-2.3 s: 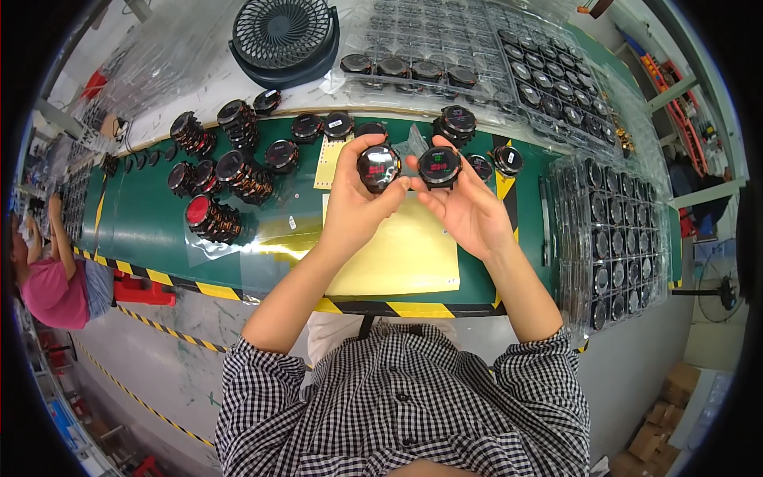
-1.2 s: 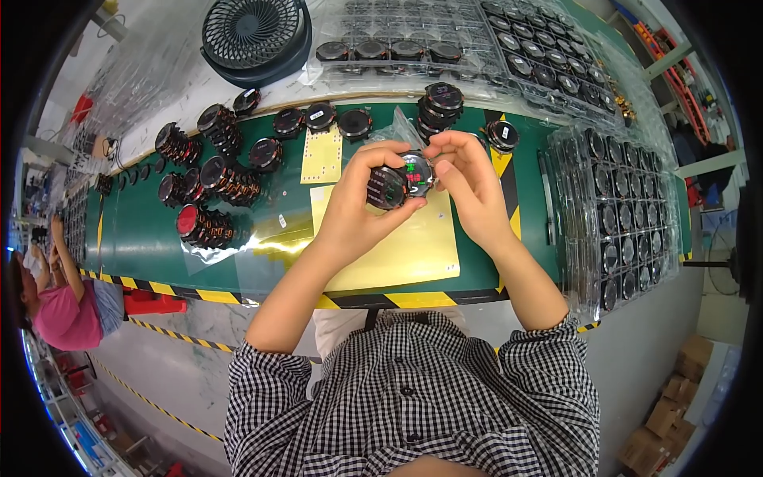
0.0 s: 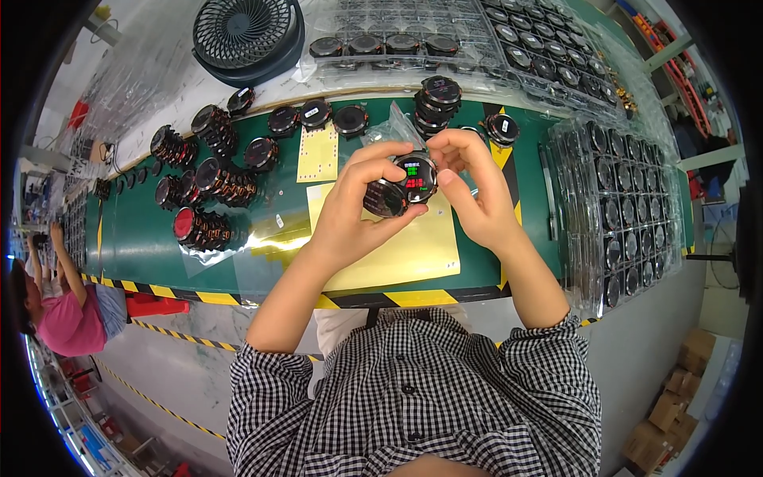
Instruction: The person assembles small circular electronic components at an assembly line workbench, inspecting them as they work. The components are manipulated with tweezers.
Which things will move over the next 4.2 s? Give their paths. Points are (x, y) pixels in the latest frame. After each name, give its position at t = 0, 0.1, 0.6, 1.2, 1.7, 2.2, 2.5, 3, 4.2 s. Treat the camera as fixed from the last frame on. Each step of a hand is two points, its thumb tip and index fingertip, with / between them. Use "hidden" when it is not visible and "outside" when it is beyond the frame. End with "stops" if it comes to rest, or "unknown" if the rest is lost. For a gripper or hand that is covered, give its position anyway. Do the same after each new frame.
round black smartwatch body: (383, 197) (384, 199) (385, 201) (374, 191) (381, 198) (385, 193) (398, 188) (396, 189) (337, 184)
round black smartwatch body: (416, 176) (416, 178) (416, 177) (409, 171) (421, 188) (424, 184) (424, 166) (430, 177) (443, 182)
left hand: (418, 210)/(397, 169) (418, 210)/(399, 173) (419, 211)/(401, 176) (417, 208)/(387, 165) (422, 225)/(397, 174) (425, 220)/(398, 168) (426, 202)/(403, 160) (429, 206)/(403, 161) (290, 155)/(376, 110)
right hand: (435, 180)/(436, 142) (434, 182)/(435, 144) (435, 184)/(435, 146) (432, 181)/(435, 143) (442, 165)/(432, 150) (440, 170)/(431, 149) (423, 182)/(418, 160) (429, 179)/(427, 142) (415, 208)/(456, 124)

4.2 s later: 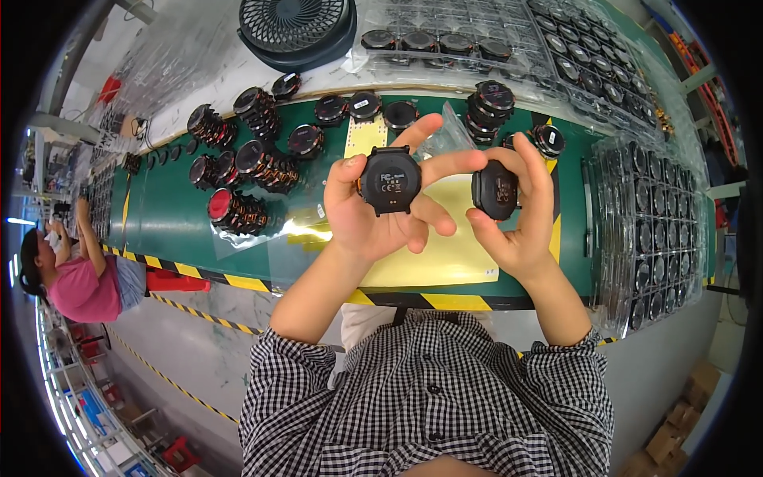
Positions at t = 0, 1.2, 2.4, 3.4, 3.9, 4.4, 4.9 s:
round black smartwatch body: (391, 180) (400, 170) (403, 165) (404, 152) stops
round black smartwatch body: (496, 190) (486, 180) (473, 167) (474, 167) (481, 162) (472, 155) (487, 160)
left hand: (345, 146)/(435, 109) (401, 165)/(418, 109) (424, 167)/(408, 111) (392, 152)/(407, 121) (426, 164)/(408, 122) (424, 162)/(406, 119) (430, 167)/(407, 118)
right hand: (464, 212)/(515, 133) (458, 200)/(506, 125) (503, 149)/(470, 123) (498, 150)/(465, 133) (500, 154)/(470, 133) (496, 153)/(469, 122) (502, 154)/(472, 130)

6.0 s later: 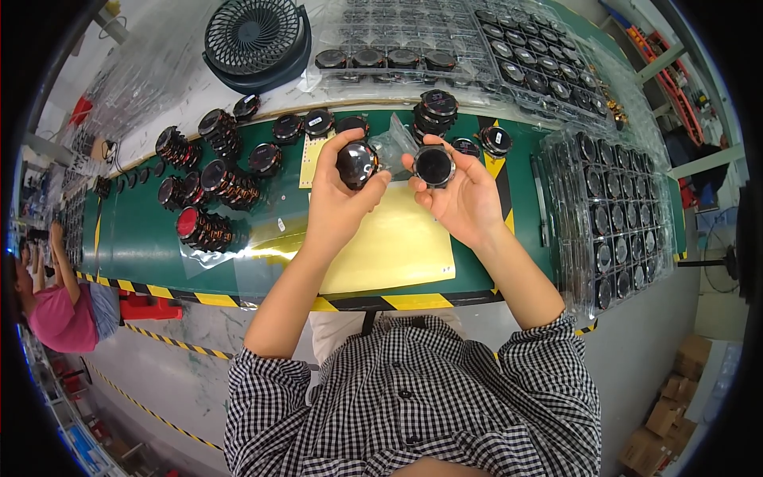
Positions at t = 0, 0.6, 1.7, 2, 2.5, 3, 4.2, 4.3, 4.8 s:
round black smartwatch body: (356, 165) (350, 162) (387, 184) (391, 199) (393, 202) (383, 187) hidden hidden hidden
round black smartwatch body: (434, 165) (424, 154) (405, 185) (406, 202) (406, 206) (389, 195) hidden hidden hidden
left hand: (380, 174)/(362, 134) (371, 166)/(359, 138) (381, 180)/(393, 147) (372, 190)/(412, 158) (368, 193)/(416, 162) (391, 194)/(379, 139) (377, 173)/(372, 127) (383, 174)/(376, 127) (338, 237)/(325, 187)
right hand: (457, 149)/(425, 136) (449, 149)/(418, 126) (384, 208)/(405, 144) (384, 232)/(403, 156) (386, 230)/(405, 165) (395, 222)/(400, 173) (667, 258)/(669, 258) (674, 253)/(675, 253) (369, 195)/(348, 126)

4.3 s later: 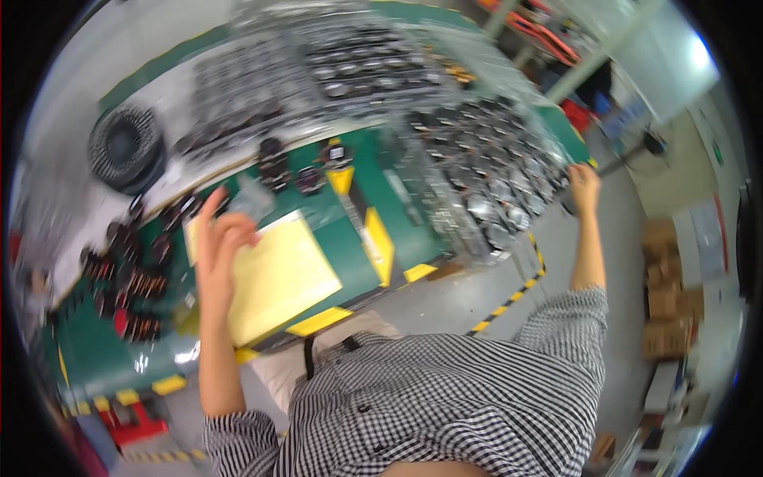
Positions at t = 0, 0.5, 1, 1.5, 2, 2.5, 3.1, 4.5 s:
round black smartwatch body: (128, 280) (128, 280) (132, 271) (143, 276) (183, 270) (239, 262) (242, 180) (280, 212)
round black smartwatch body: (137, 283) (137, 283) (143, 276) (151, 279) (190, 274) (242, 267) (236, 236) (238, 232)
smartwatch body with red screen: (147, 285) (147, 285) (151, 281) (157, 282) (195, 280) (246, 276) (252, 269) (252, 269)
left hand: (240, 226)/(226, 190) (216, 287)/(189, 252) (204, 337)/(180, 325) (206, 336)/(183, 323) (206, 336)/(183, 322) (203, 337)/(179, 317) (203, 222)/(237, 211) (230, 220)/(237, 209)
right hand: (576, 168)/(578, 167) (234, 247)/(199, 198) (149, 293)/(119, 261) (161, 289)/(139, 269) (231, 281)/(203, 274) (253, 280)/(227, 254) (245, 214)/(230, 165) (280, 193)/(265, 198)

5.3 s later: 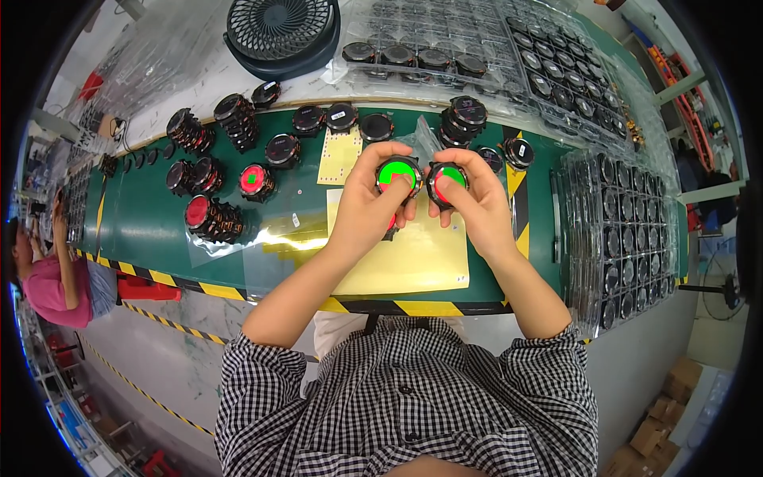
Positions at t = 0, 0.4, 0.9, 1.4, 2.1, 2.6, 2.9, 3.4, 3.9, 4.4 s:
round black smartwatch body: (448, 182) (447, 179) (446, 174) (449, 174) (446, 169) (460, 164) (457, 161) (458, 160) (463, 152) (442, 164)
round black smartwatch body: (397, 178) (397, 174) (397, 172) (398, 171) (393, 166) (404, 158) (398, 158) stops
left hand: (402, 177)/(408, 152) (387, 171)/(404, 147) (402, 180)/(403, 143) (384, 176)/(405, 141) (407, 182)/(396, 136) (405, 179)/(411, 144) (405, 177)/(407, 141) (406, 176)/(405, 136) (418, 188)/(401, 132) (380, 164)/(399, 137)
right hand: (445, 179)/(435, 158) (467, 165)/(439, 151) (450, 183)/(441, 146) (467, 173)/(443, 143) (446, 182)/(442, 139) (449, 179)/(465, 148) (446, 177)/(458, 144) (447, 177)/(460, 140) (446, 179)/(466, 123) (448, 175)/(444, 136)

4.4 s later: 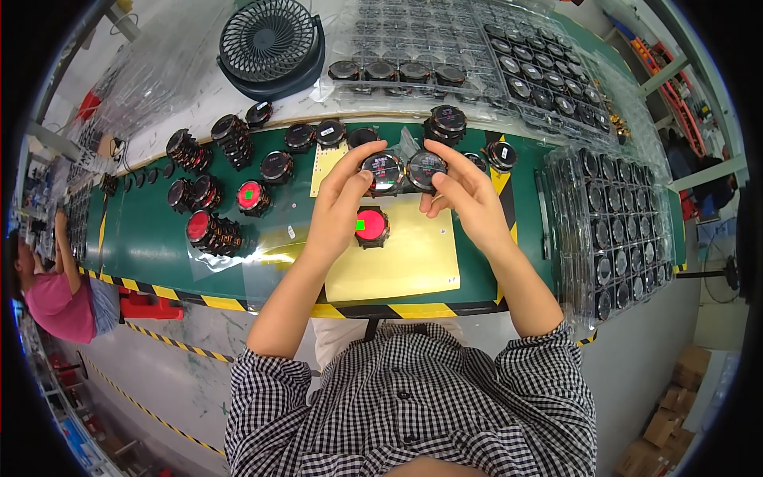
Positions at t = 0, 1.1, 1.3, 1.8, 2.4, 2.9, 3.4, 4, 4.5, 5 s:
round black smartwatch body: (426, 171) (430, 177) (431, 171) (440, 187) (430, 169) (431, 174) (432, 169) (427, 176) stops
left hand: (366, 175)/(384, 149) (382, 181)/(387, 148) (404, 190)/(384, 140) (403, 204)/(386, 151) (398, 187)/(369, 137) (369, 171)/(377, 147) (391, 186)/(380, 144) (361, 164)/(384, 159) (386, 177)/(385, 150) (374, 179)/(386, 155)
right hand: (431, 181)/(426, 145) (439, 178)/(426, 151) (424, 188)/(423, 150) (414, 215)/(435, 159) (417, 196)/(425, 146) (451, 162)/(426, 145) (423, 187)/(427, 145) (441, 162)/(413, 170) (426, 183)/(418, 156) (437, 177)/(417, 156)

